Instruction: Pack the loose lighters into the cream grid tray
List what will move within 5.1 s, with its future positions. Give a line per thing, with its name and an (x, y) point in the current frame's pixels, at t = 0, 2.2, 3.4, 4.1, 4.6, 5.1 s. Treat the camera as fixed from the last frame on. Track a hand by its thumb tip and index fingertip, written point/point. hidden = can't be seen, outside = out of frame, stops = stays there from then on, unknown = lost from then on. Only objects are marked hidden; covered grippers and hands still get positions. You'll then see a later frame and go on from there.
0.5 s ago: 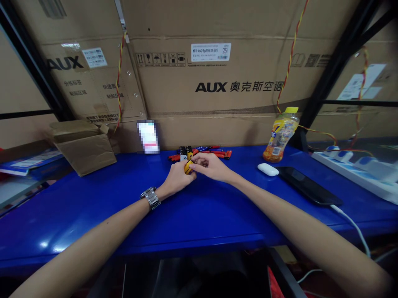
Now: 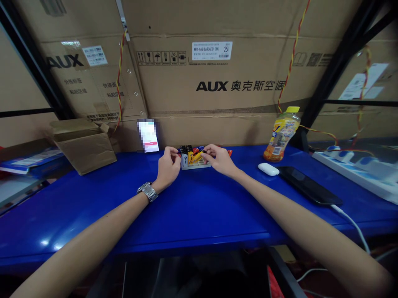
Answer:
yellow lighter: (197, 156) (191, 162) stops
red lighter: hidden hidden hidden (177, 194) (203, 177) (197, 172)
orange lighter: hidden hidden hidden (220, 162) (219, 166) (212, 168)
bunch of red lighters: hidden hidden (207, 143) (230, 160) (235, 154) (227, 163)
left hand: (179, 157)/(178, 152) (177, 164)/(175, 164) (178, 164)/(176, 162) (185, 187)/(184, 184) (203, 179)/(206, 175) (198, 173)/(199, 172)

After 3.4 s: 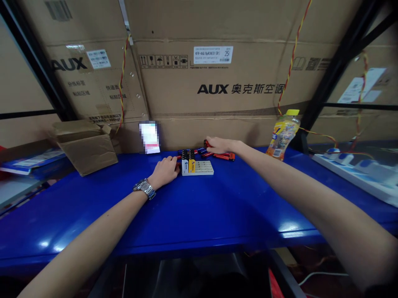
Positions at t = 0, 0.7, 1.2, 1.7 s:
red lighter: hidden (178, 195) (203, 179) (198, 174)
orange lighter: hidden (220, 164) (220, 168) (213, 170)
bunch of red lighters: (208, 145) (231, 162) (235, 156) (228, 165)
left hand: (179, 166)/(176, 163) (186, 188)/(184, 186) (204, 180)/(207, 177) (199, 175)/(200, 174)
right hand: (206, 150)/(207, 148) (225, 169)/(230, 169) (231, 162)/(235, 163) (221, 172)/(218, 170)

